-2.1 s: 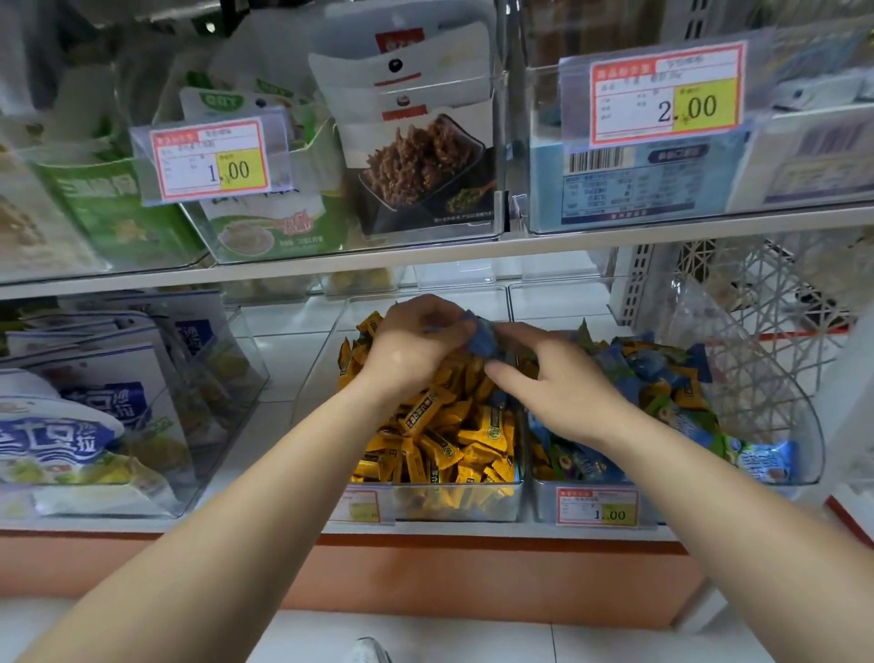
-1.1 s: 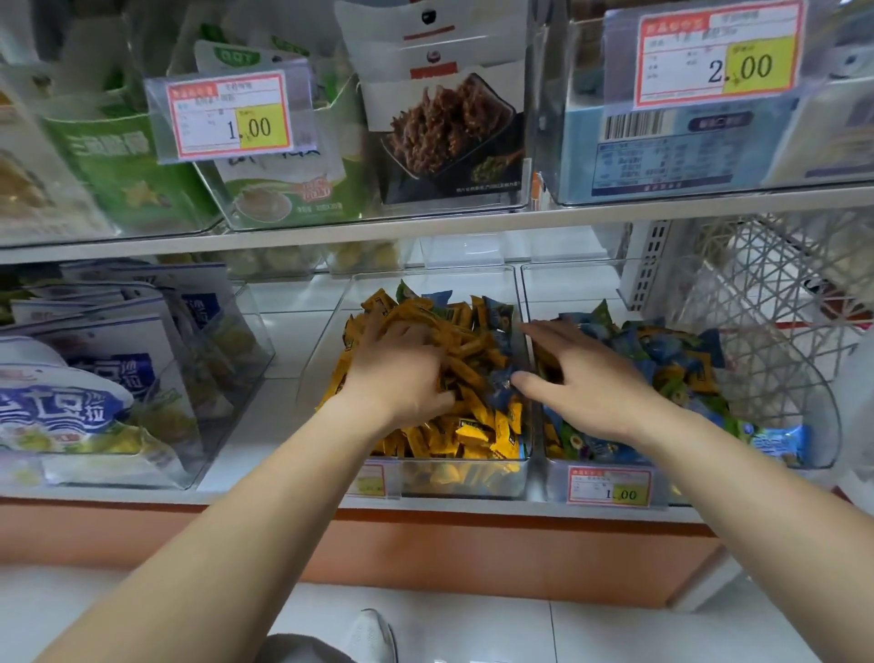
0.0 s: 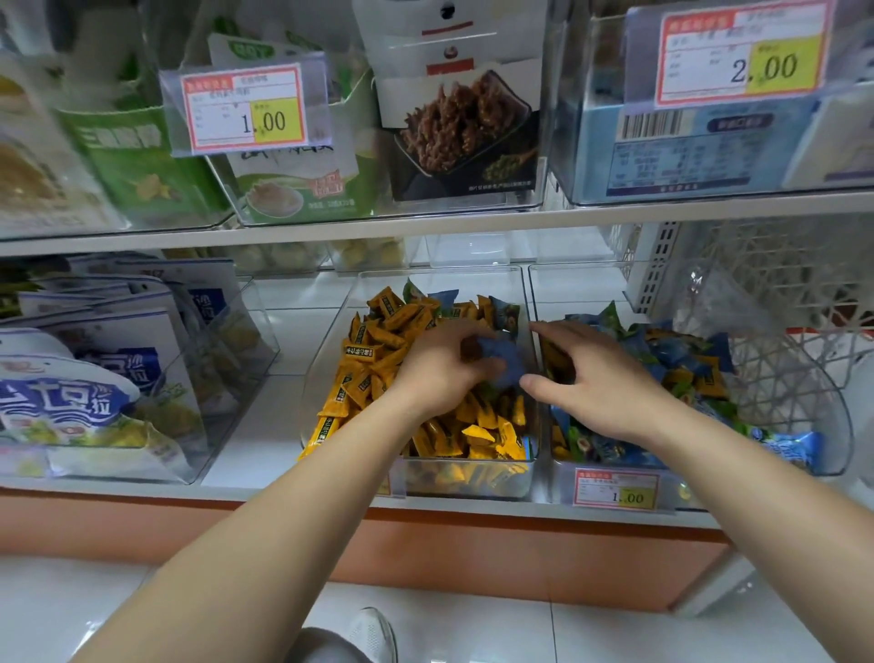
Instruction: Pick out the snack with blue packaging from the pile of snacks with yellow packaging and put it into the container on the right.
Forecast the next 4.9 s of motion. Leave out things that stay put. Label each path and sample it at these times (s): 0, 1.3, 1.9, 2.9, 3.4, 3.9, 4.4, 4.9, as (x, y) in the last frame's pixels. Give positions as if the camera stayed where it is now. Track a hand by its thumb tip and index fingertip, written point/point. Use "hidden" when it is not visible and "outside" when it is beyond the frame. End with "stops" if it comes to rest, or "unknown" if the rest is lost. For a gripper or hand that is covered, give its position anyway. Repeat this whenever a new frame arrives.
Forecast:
blue and green snack packet: (504, 314) (504, 314) (508, 327) (557, 353) hidden hidden hidden hidden
blue and green snack packet: hidden hidden hidden hidden hidden (407, 330) (367, 330) (354, 332)
bunch of blue and green snack packets: (442, 298) (442, 298) (442, 298) (442, 298) (442, 298) (442, 298) (446, 321) (405, 276)
left hand: (503, 361)/(499, 335) (505, 306)/(505, 287) (514, 345)/(502, 327) (585, 367)/(565, 324) (457, 363)/(451, 332) (415, 335)/(401, 324) (378, 331)/(367, 298) (365, 333)/(352, 300)
right hand: (519, 374)/(528, 312) (531, 341)/(541, 295) (519, 369)/(528, 307) (553, 318)/(538, 322) (604, 328)/(604, 305) (448, 297)/(440, 273) (445, 330)/(455, 310) (400, 281)/(402, 271)

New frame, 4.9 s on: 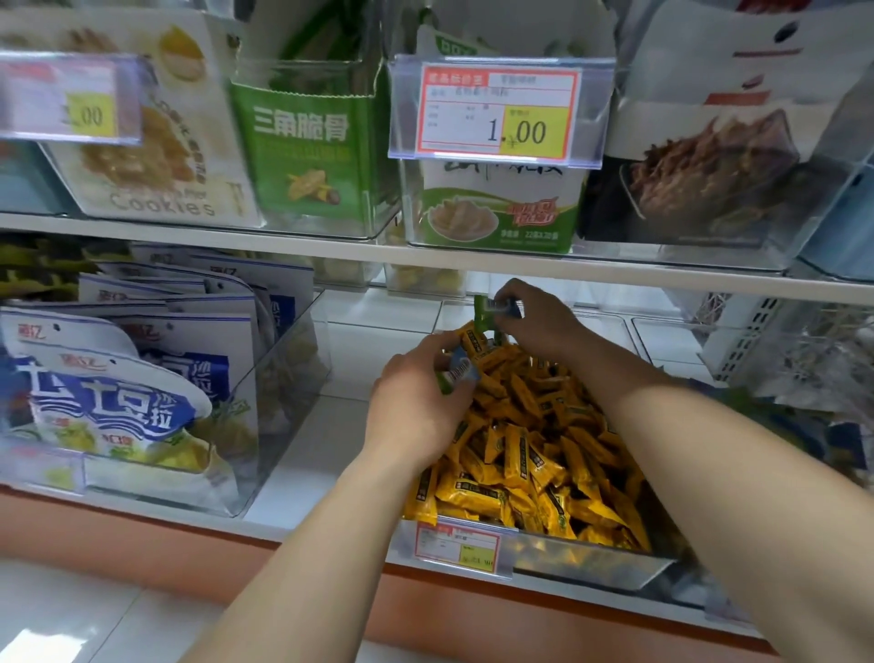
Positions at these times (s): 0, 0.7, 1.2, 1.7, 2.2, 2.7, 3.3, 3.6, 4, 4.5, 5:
blue and green snack packet: (457, 369) (465, 380) (465, 375) (556, 355) hidden hidden hidden hidden hidden hidden hidden
bunch of blue and green snack packets: (498, 310) (489, 329) (539, 372) (616, 366) (657, 418) (727, 399) hidden hidden hidden hidden hidden
blue and green snack packet: hidden hidden hidden hidden (537, 367) (537, 367) (507, 367) (521, 353) (728, 365) hidden hidden
left hand: (471, 373)/(458, 333) (481, 383)/(467, 343) (481, 382)/(469, 342) (565, 361)/(545, 336) (638, 395)/(633, 379) (487, 383)/(471, 344) (527, 430)/(524, 401) (528, 429)/(522, 395) (547, 438)/(525, 396) (586, 436)/(572, 394) (651, 530)/(619, 504)
right hand: (494, 316)/(495, 305) (488, 338)/(481, 334) (519, 365)/(527, 358) (605, 340)/(607, 331) (654, 375)/(629, 379) (712, 408)/(725, 376) (482, 359)/(480, 339) (519, 362)/(514, 333) (690, 362)/(714, 352) (614, 382)/(606, 366) (654, 427)/(650, 368)

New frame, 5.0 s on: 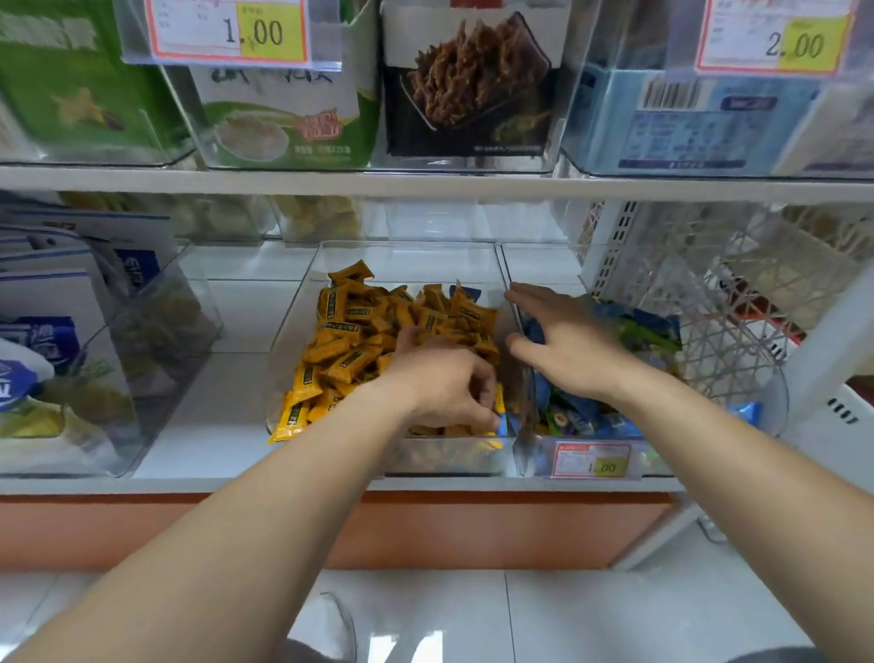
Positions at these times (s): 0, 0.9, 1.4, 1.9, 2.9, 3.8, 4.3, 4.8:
blue and green snack packet: (503, 425) (502, 424) (506, 321) (574, 289) (562, 290) hidden hidden hidden
blue and green snack packet: (466, 293) (466, 293) (466, 293) (466, 293) (464, 266) hidden hidden hidden
left hand: (501, 419)/(478, 404) (507, 423)/(500, 411) (484, 316)/(487, 315) (496, 332)/(482, 294) (461, 237)/(464, 248) (455, 340)/(447, 299) (428, 350)/(428, 309) (431, 351)/(427, 313)
right hand: (505, 335)/(504, 284) (501, 336)/(502, 291) (503, 327)/(499, 297) (562, 289)/(570, 280) (557, 281)/(553, 278) (523, 277)/(515, 267) (433, 298)/(452, 305) (421, 304)/(415, 281)

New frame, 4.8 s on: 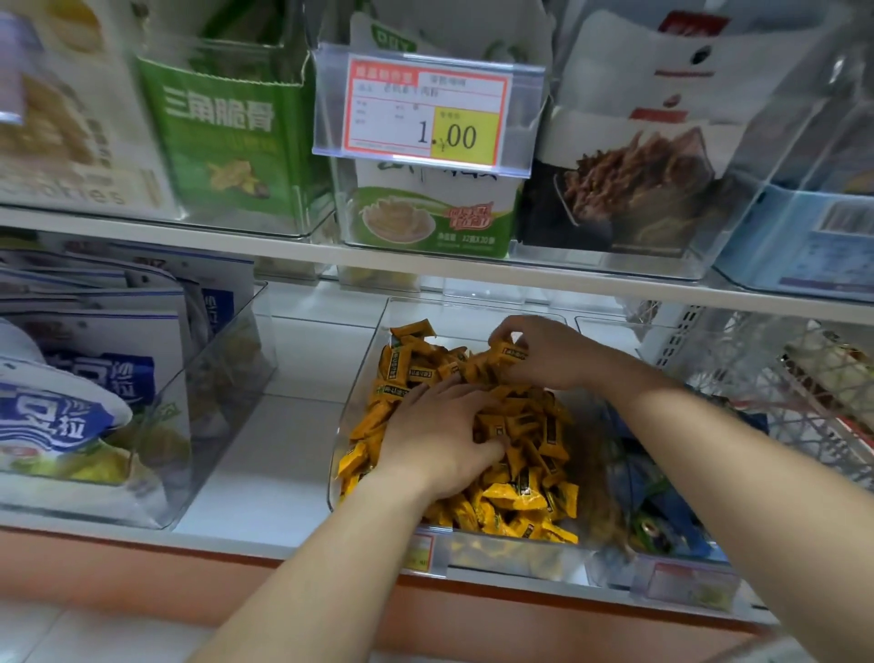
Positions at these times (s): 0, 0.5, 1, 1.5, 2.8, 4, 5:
left hand: (510, 431)/(503, 387) (527, 435)/(520, 405) (514, 438)/(506, 418) (516, 432)/(504, 404) (499, 400)/(472, 362) (368, 406)/(366, 351) (462, 437)/(418, 385)
right hand: (494, 375)/(488, 349) (533, 352)/(515, 330) (490, 382)/(504, 388) (518, 377)/(508, 346) (518, 428)/(501, 400) (376, 363)/(377, 345) (462, 398)/(451, 379)

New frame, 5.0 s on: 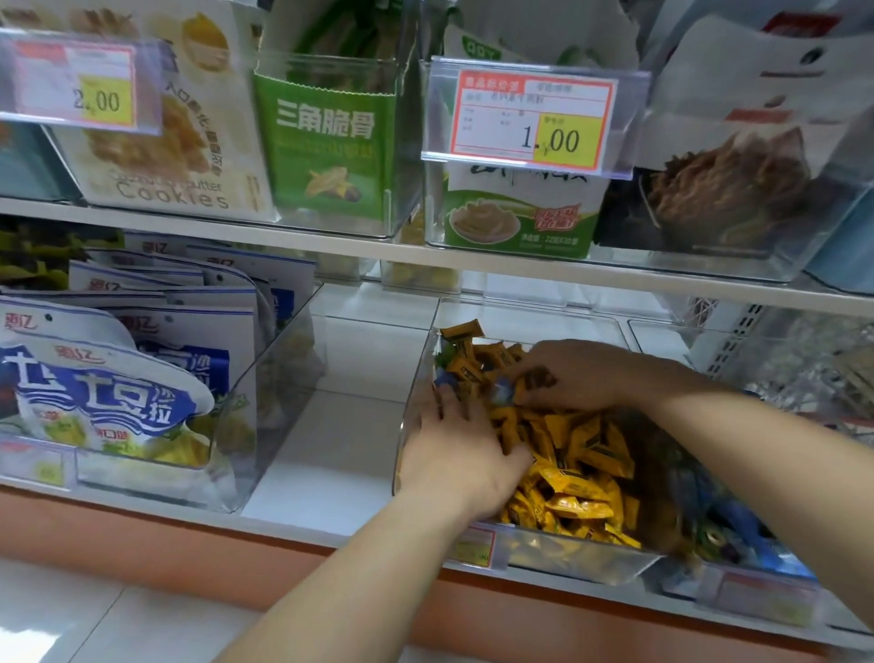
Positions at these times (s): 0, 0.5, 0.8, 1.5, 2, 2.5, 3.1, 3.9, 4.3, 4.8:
blue and green snack packet: (501, 391) (513, 375) (521, 365) (449, 375) (488, 350) (647, 410) (689, 395) hidden hidden hidden
blue and green snack packet: (445, 379) (445, 379) (445, 379) (386, 354) (437, 338) (607, 423) hidden hidden hidden hidden
blue and green snack packet: hidden hidden hidden hidden hidden hidden (471, 361) (447, 346) (445, 344) (403, 352)
left hand: (519, 437)/(471, 384) (536, 459)/(507, 413) (537, 435)/(502, 374) (382, 355)/(377, 331) (433, 340)/(415, 318) (621, 407)/(615, 390) (597, 448)/(565, 403) (421, 394)/(424, 368) (442, 371)/(414, 332) (424, 359)/(389, 328)
right hand: (515, 399)/(502, 379) (501, 397)/(489, 375) (526, 378)/(514, 340) (446, 388)/(432, 365) (500, 333)/(490, 337) (629, 384)/(618, 371) (678, 393)/(695, 388) (440, 360)/(448, 347) (459, 337)/(453, 330) (420, 492)/(424, 467)

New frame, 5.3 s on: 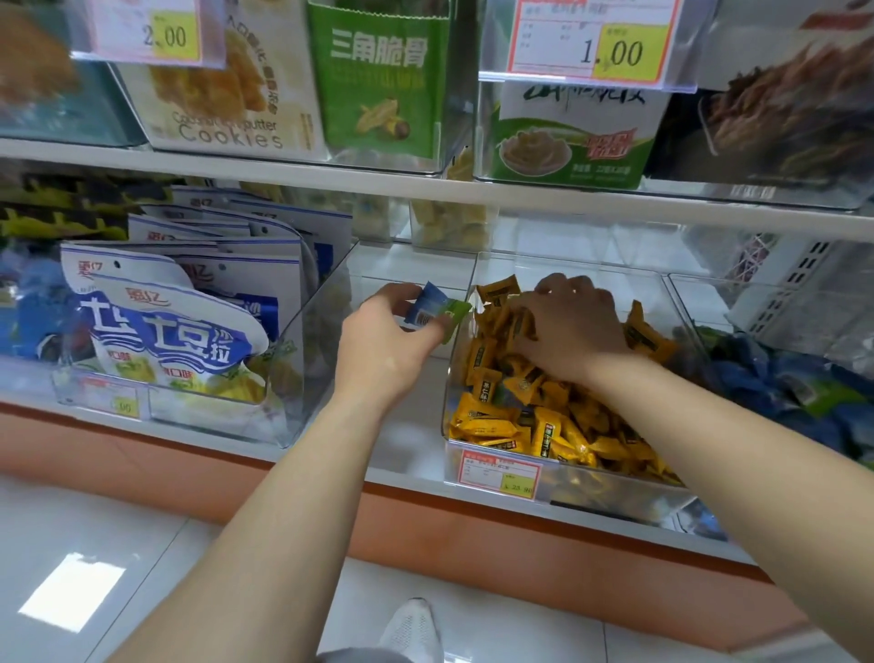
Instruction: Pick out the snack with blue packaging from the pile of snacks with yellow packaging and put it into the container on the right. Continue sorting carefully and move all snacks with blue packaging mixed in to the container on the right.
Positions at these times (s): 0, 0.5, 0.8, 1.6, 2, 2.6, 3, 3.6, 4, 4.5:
blue and green snack packet: (436, 308) (437, 312) (442, 308) (460, 309) (463, 300) (682, 349) (803, 315) hidden hidden hidden
blue and green snack packet: hidden (518, 386) (518, 386) (509, 388) (522, 343) (752, 380) outside hidden hidden hidden
left hand: (448, 313)/(421, 286) (447, 316)/(424, 291) (454, 312)/(430, 289) (467, 314)/(444, 287) (472, 304)/(447, 279) (681, 359)/(662, 319) (716, 363)/(688, 311) (469, 348)/(455, 300) (460, 357)/(457, 337) (461, 356)/(457, 337)
right hand: (510, 332)/(511, 305) (504, 364)/(488, 336) (533, 339)/(533, 297) (508, 402)/(487, 364) (516, 358)/(511, 319) (713, 327)/(657, 324) (762, 324)/(774, 313) (668, 321)/(663, 301) (466, 426)/(451, 424) (480, 387)/(474, 392)

